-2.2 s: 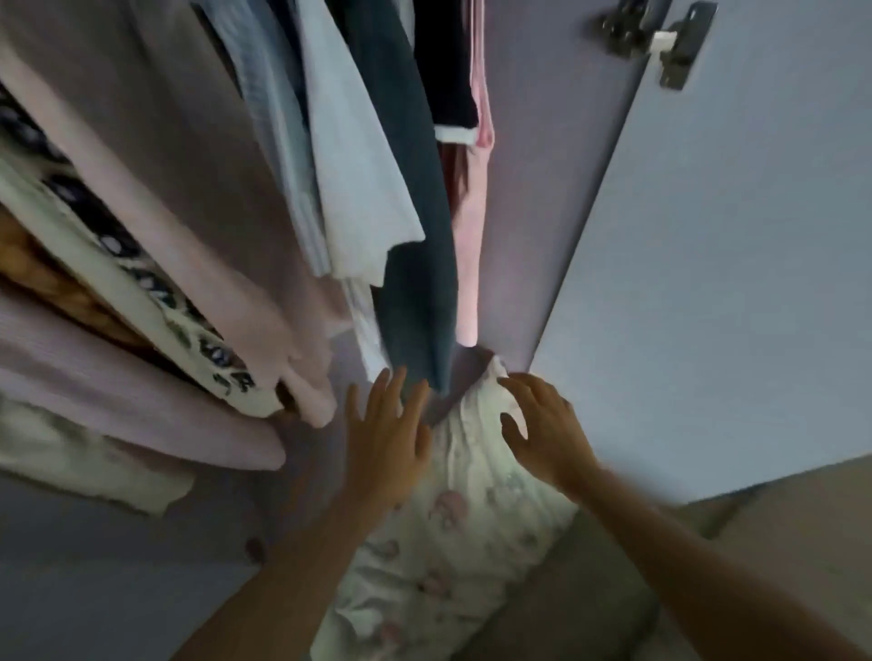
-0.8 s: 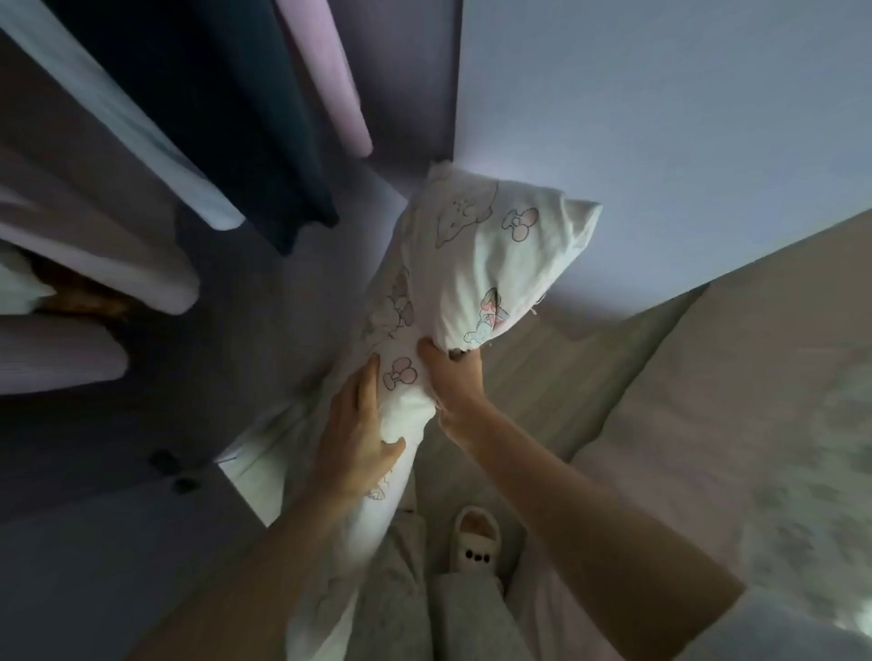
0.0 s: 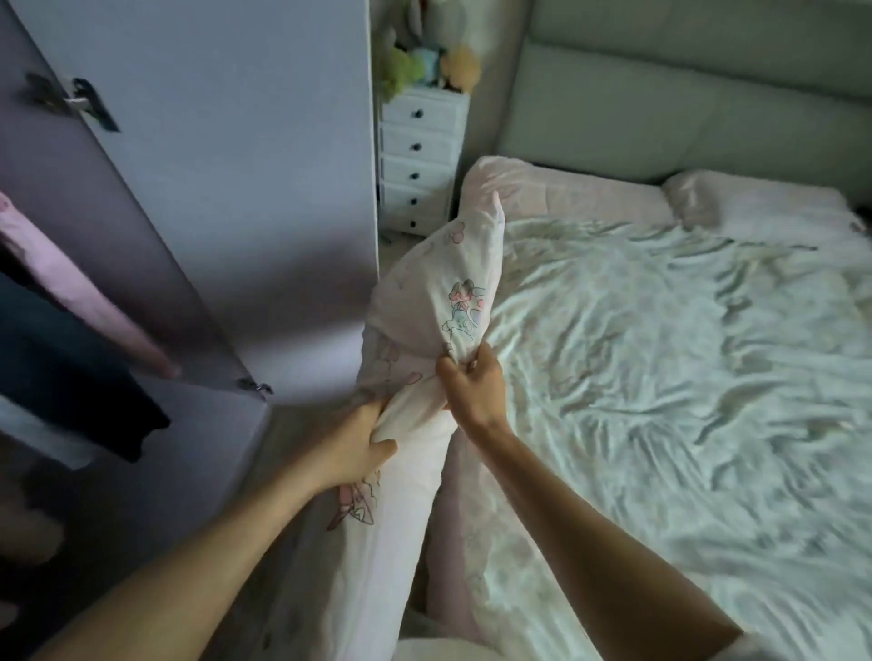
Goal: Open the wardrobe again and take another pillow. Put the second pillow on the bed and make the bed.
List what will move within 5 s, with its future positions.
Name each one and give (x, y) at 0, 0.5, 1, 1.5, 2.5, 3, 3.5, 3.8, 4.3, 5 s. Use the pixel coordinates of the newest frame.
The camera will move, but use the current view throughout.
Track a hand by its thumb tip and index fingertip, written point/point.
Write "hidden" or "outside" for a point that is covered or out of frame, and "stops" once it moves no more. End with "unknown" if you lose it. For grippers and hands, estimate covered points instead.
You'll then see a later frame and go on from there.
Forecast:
pink pillow with bow patch and cartoon-print back: (395, 436) (701, 449) (744, 539) stops
plain white wardrobe door with lilac inner face: (252, 150) (252, 150) (252, 150) (252, 150) outside outside stops
left hand: (394, 436)/(397, 406) (862, 434)/outside (682, 272)/(696, 233) (267, 8)/outside unknown
right hand: (442, 359)/(450, 366) outside (851, 287)/(833, 263) outside outside outside unknown

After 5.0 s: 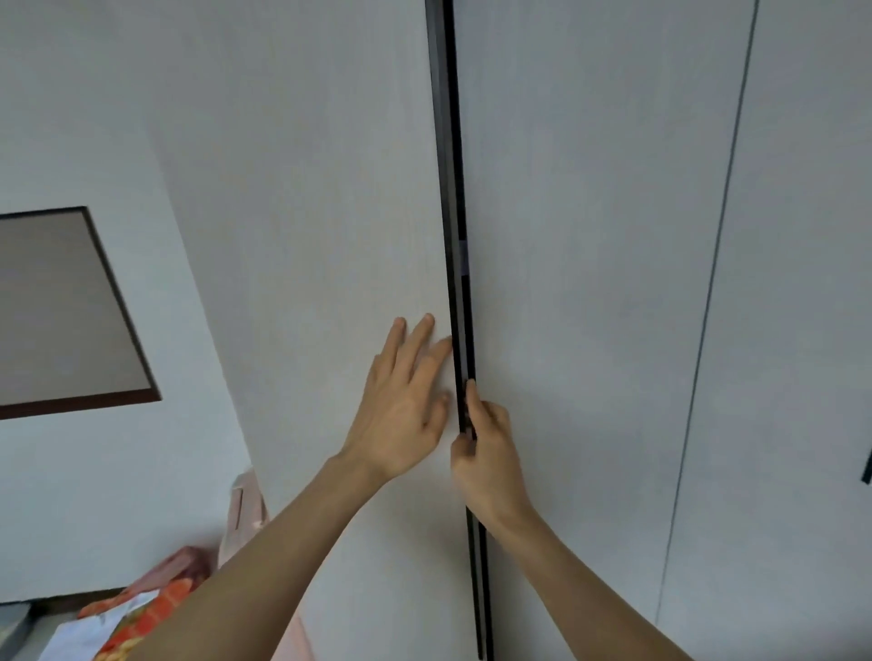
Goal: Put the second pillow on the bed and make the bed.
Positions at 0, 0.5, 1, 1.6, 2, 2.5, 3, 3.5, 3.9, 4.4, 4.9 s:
white wardrobe door with long black handle: (334, 327) (336, 289) (328, 283) (328, 281) (324, 278) (395, 322) hidden hidden hidden hidden hidden
left hand: (444, 389)/(444, 337) (440, 370)/(450, 319) (434, 356)/(443, 314) (418, 358)/(435, 311) (426, 365)/(430, 311) (542, 466)/(552, 436) outside unknown
right hand: (457, 432)/(469, 373) (471, 390)/(475, 339) (474, 376)/(474, 334) (473, 352)/(477, 341) (455, 370)/(463, 320) (590, 478)/(582, 451) outside unknown

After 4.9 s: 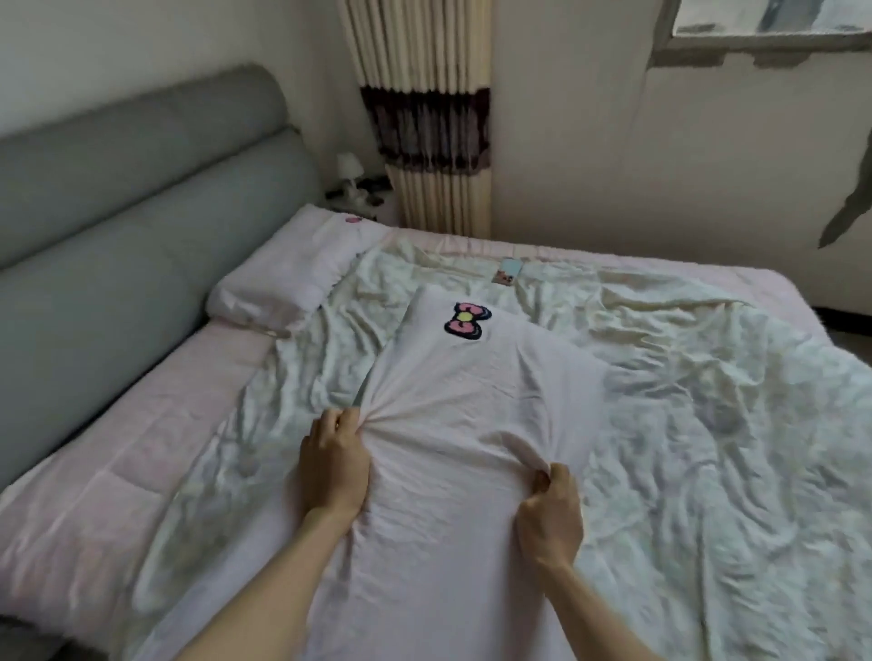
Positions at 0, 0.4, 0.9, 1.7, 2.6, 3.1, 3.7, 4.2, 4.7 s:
pink pillow with bow patch and cartoon-print back: (436, 497) (140, 527) outside (124, 411) (74, 412) (115, 409) (124, 390) (131, 407) (120, 406)
left hand: (353, 436)/(360, 432) (49, 513)/(54, 496) outside (77, 400)/(77, 397) (49, 373)/(52, 377) (85, 392)/(84, 383) (103, 365)/(104, 371) (96, 390)/(98, 390) (62, 413)/(66, 411)
right hand: (548, 480)/(542, 479) (297, 460)/(291, 455) (105, 402)/(106, 405) (154, 401)/(175, 388) (108, 426)/(130, 430) (150, 412)/(180, 414) (164, 393)/(164, 390) (146, 419)/(188, 424) (129, 432)/(165, 437)

